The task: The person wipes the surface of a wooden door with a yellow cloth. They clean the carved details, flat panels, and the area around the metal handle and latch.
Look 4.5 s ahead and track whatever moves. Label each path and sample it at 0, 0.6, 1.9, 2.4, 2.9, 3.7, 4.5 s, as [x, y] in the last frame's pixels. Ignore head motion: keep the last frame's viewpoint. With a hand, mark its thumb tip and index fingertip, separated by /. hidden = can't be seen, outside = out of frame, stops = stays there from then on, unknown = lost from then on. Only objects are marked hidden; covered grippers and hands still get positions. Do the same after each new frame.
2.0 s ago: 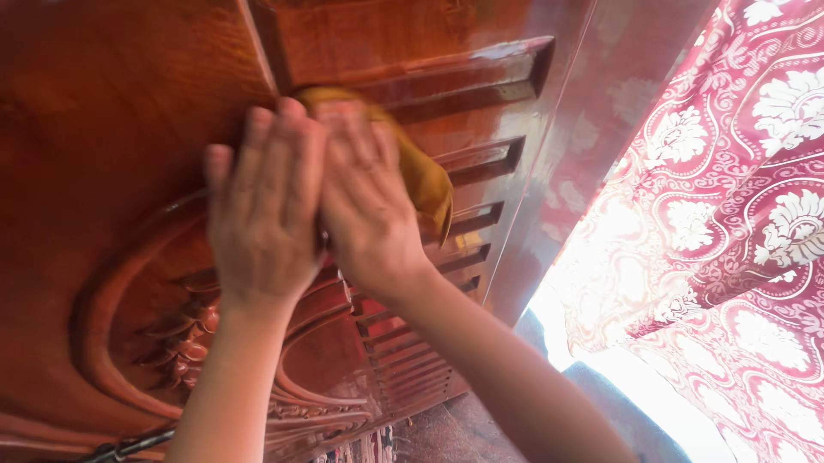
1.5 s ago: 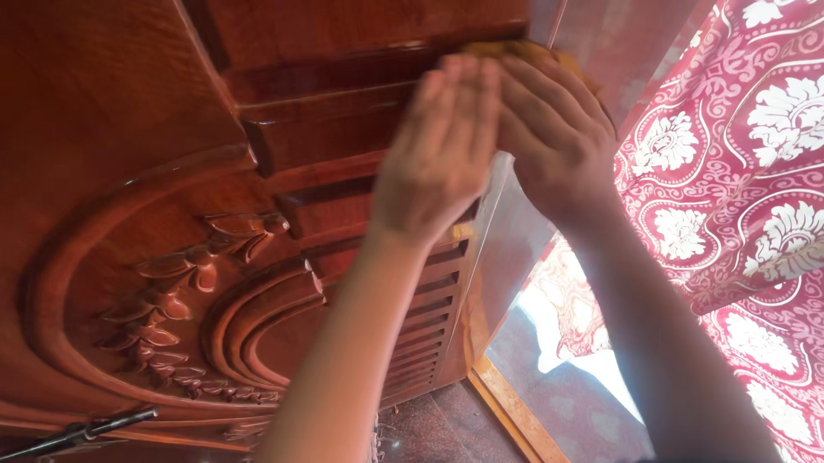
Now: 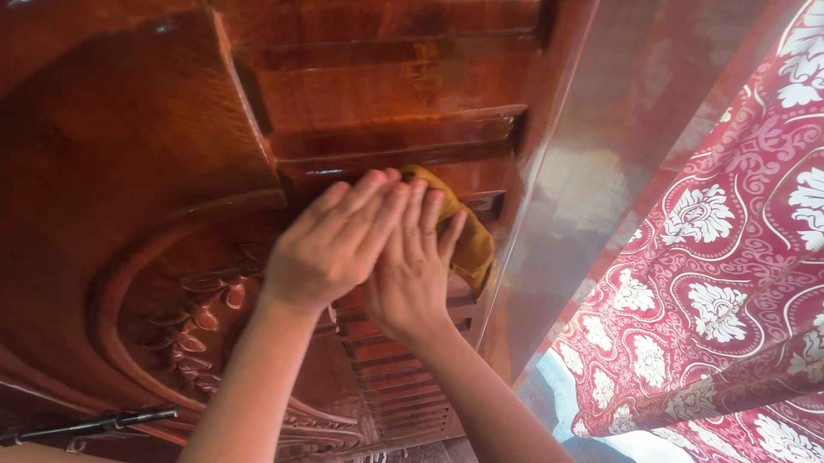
yellow cloth: [453, 229] [377, 257] [408, 249] [496, 221] [496, 221] [478, 244] [538, 240]
left hand: [385, 212]/[400, 180] [295, 285]/[299, 254] [336, 277]/[336, 238] [423, 259]/[419, 214] [422, 257]/[416, 212] [421, 256]/[415, 212] [426, 259]/[420, 217]
right hand: [368, 252]/[405, 189] [348, 302]/[307, 268] [388, 284]/[371, 239] [495, 254]/[514, 212] [500, 245]/[510, 201] [481, 261]/[510, 210] [527, 273]/[519, 236]

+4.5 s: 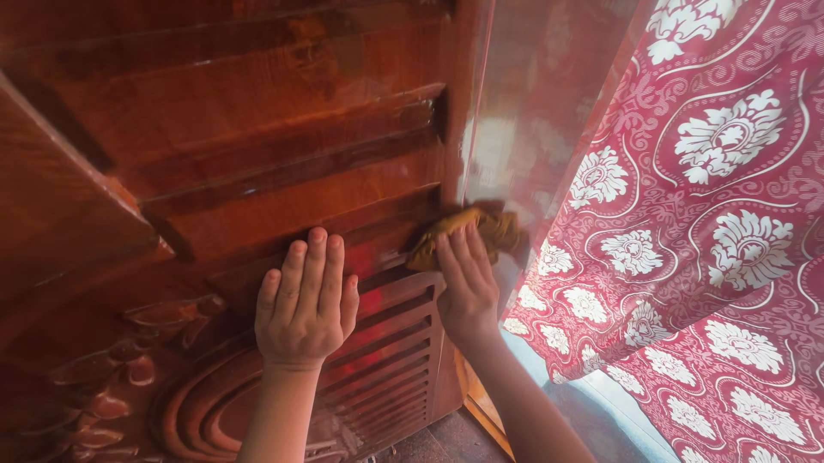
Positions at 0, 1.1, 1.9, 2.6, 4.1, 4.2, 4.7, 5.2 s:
yellow cloth: [463, 234] [264, 280] [376, 256] [436, 243] [506, 202] [489, 209] [425, 272] [398, 244]
left hand: [348, 278]/[330, 234] [174, 353]/[125, 323] [259, 346]/[209, 311] [316, 332]/[276, 293] [342, 296]/[294, 261] [342, 297]/[294, 262] [334, 296]/[289, 260] [307, 316]/[265, 282]
right hand: [460, 270]/[443, 234] [203, 326]/[202, 268] [366, 293]/[348, 255] [412, 277]/[390, 256] [495, 238]/[490, 197] [486, 243]/[484, 195] [446, 297]/[447, 252] [387, 291]/[391, 229]

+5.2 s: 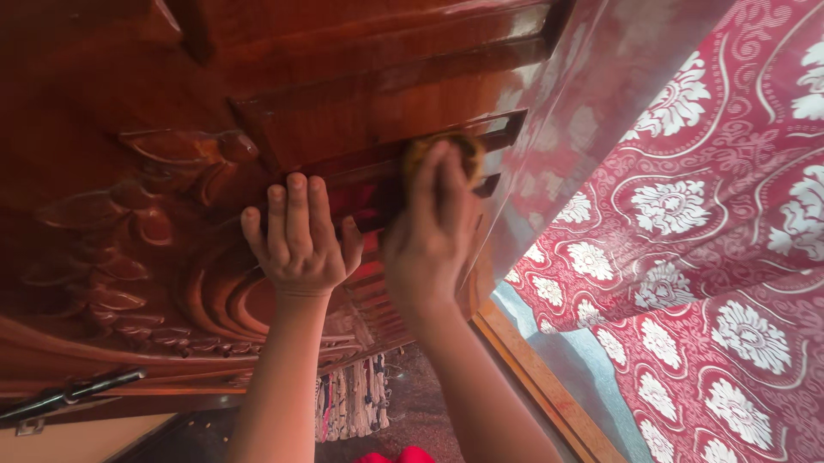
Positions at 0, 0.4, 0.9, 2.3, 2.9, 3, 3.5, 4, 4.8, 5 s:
yellow cloth: [443, 161] [338, 185] [430, 170] [375, 217] [462, 184] [441, 189] [468, 197] [454, 180] [402, 233] [354, 246]
left hand: [345, 218]/[312, 180] [316, 232]/[296, 206] [320, 238]/[300, 211] [332, 252]/[291, 200] [370, 250]/[328, 216] [360, 252]/[325, 216] [357, 256]/[326, 216] [363, 261]/[331, 216] [301, 280]/[275, 246] [299, 279]/[277, 245]
right hand: [423, 205]/[441, 144] [321, 245]/[304, 195] [420, 198]/[420, 149] [355, 250]/[333, 225] [444, 230]/[458, 186] [416, 237]/[427, 196] [460, 220]/[452, 193] [460, 220]/[452, 179] [377, 255]/[399, 220] [328, 273]/[338, 239]

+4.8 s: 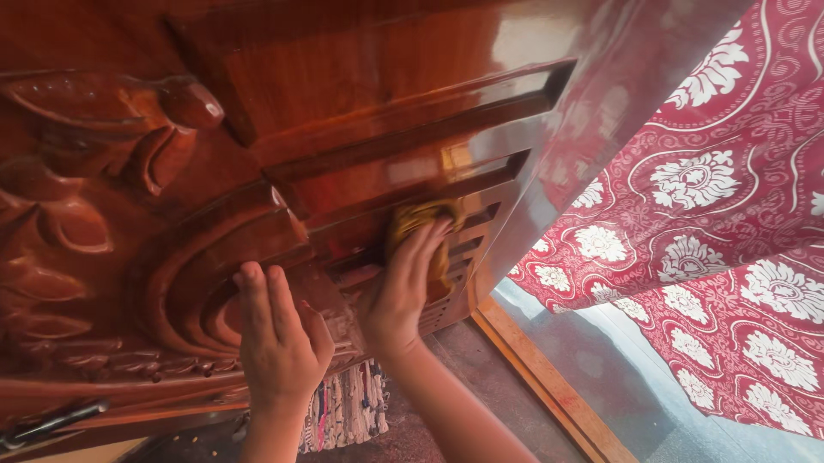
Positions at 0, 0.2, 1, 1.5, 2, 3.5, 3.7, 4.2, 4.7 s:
yellow cloth: [422, 242] [364, 260] [470, 232] [415, 253] [458, 251] [341, 268] [351, 268] [313, 290] [297, 311]
left hand: [302, 303]/[270, 266] [300, 301]/[272, 263] [328, 294]/[294, 260] [349, 294]/[307, 262] [345, 305]/[312, 270] [286, 316]/[306, 280] [300, 316]/[311, 280] [262, 333]/[273, 304] [256, 358]/[264, 328]
right hand: [393, 269]/[420, 227] [335, 293]/[346, 253] [447, 271]/[463, 228] [415, 275]/[402, 261] [437, 286]/[459, 250] [288, 312]/[302, 278] [281, 323]/[308, 288] [271, 340]/[273, 307] [303, 339]/[282, 331]

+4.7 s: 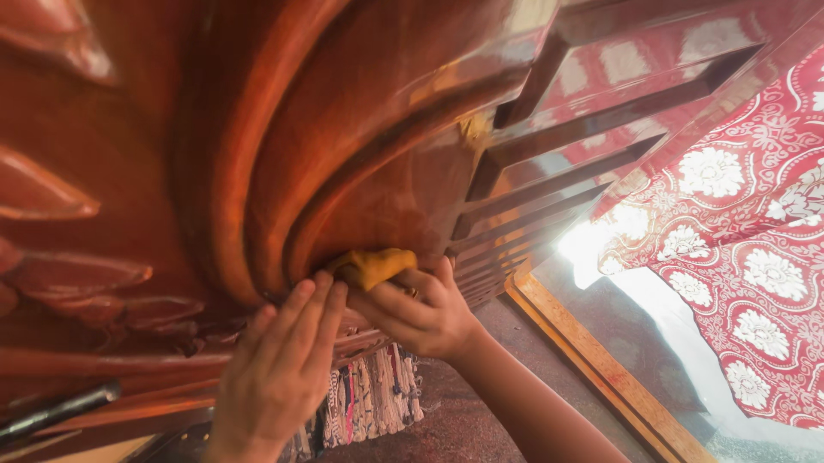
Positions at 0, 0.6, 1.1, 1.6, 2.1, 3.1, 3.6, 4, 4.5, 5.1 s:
yellow cloth: [373, 268] [476, 330] [421, 190] [397, 302] [451, 192] [368, 198] [392, 302] [501, 284] [422, 58] [326, 232]
left hand: [321, 332]/[334, 290] [295, 274]/[291, 214] [294, 237]/[287, 174] [297, 236]/[295, 170] [288, 230]/[295, 169] [288, 287]/[291, 203] [289, 268]/[293, 180] [300, 267]/[293, 216] [241, 267]/[200, 203] [286, 290]/[293, 242]
right hand: [379, 305]/[359, 292] [513, 332]/[484, 310] [399, 236]/[421, 194] [409, 318]/[413, 284] [416, 217]/[431, 178] [308, 255]/[319, 199] [391, 327]/[373, 316] [482, 285]/[484, 257] [375, 84]/[394, 12] [297, 284]/[283, 252]

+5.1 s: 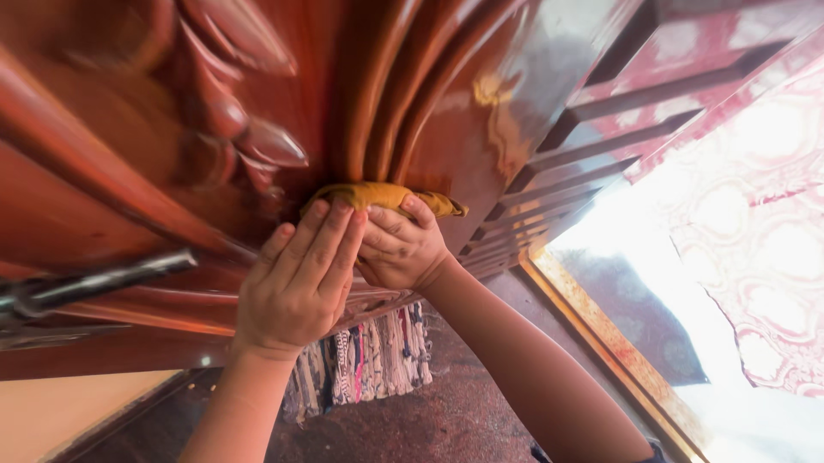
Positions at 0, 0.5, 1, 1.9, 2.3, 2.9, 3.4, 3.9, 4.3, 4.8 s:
yellow cloth: [380, 199] [395, 228] [439, 252] [320, 181] [335, 208] [346, 251] [359, 273] [283, 182] [361, 231] [361, 135]
left hand: [345, 256]/[358, 208] [357, 272]/[371, 241] [385, 309]/[402, 271] [328, 284]/[317, 202] [337, 300]/[315, 219] [257, 261]/[256, 215] [212, 264]/[223, 205] [204, 264]/[183, 243] [227, 258]/[227, 246] [111, 246]/outside
right hand: [345, 250]/[336, 217] [362, 264]/[350, 239] [413, 295]/[401, 276] [291, 244]/[302, 186] [308, 254]/[303, 223] [375, 248]/[368, 195] [390, 289]/[367, 232] [245, 241]/[224, 183] [321, 277]/[310, 255] [207, 89]/[138, 8]

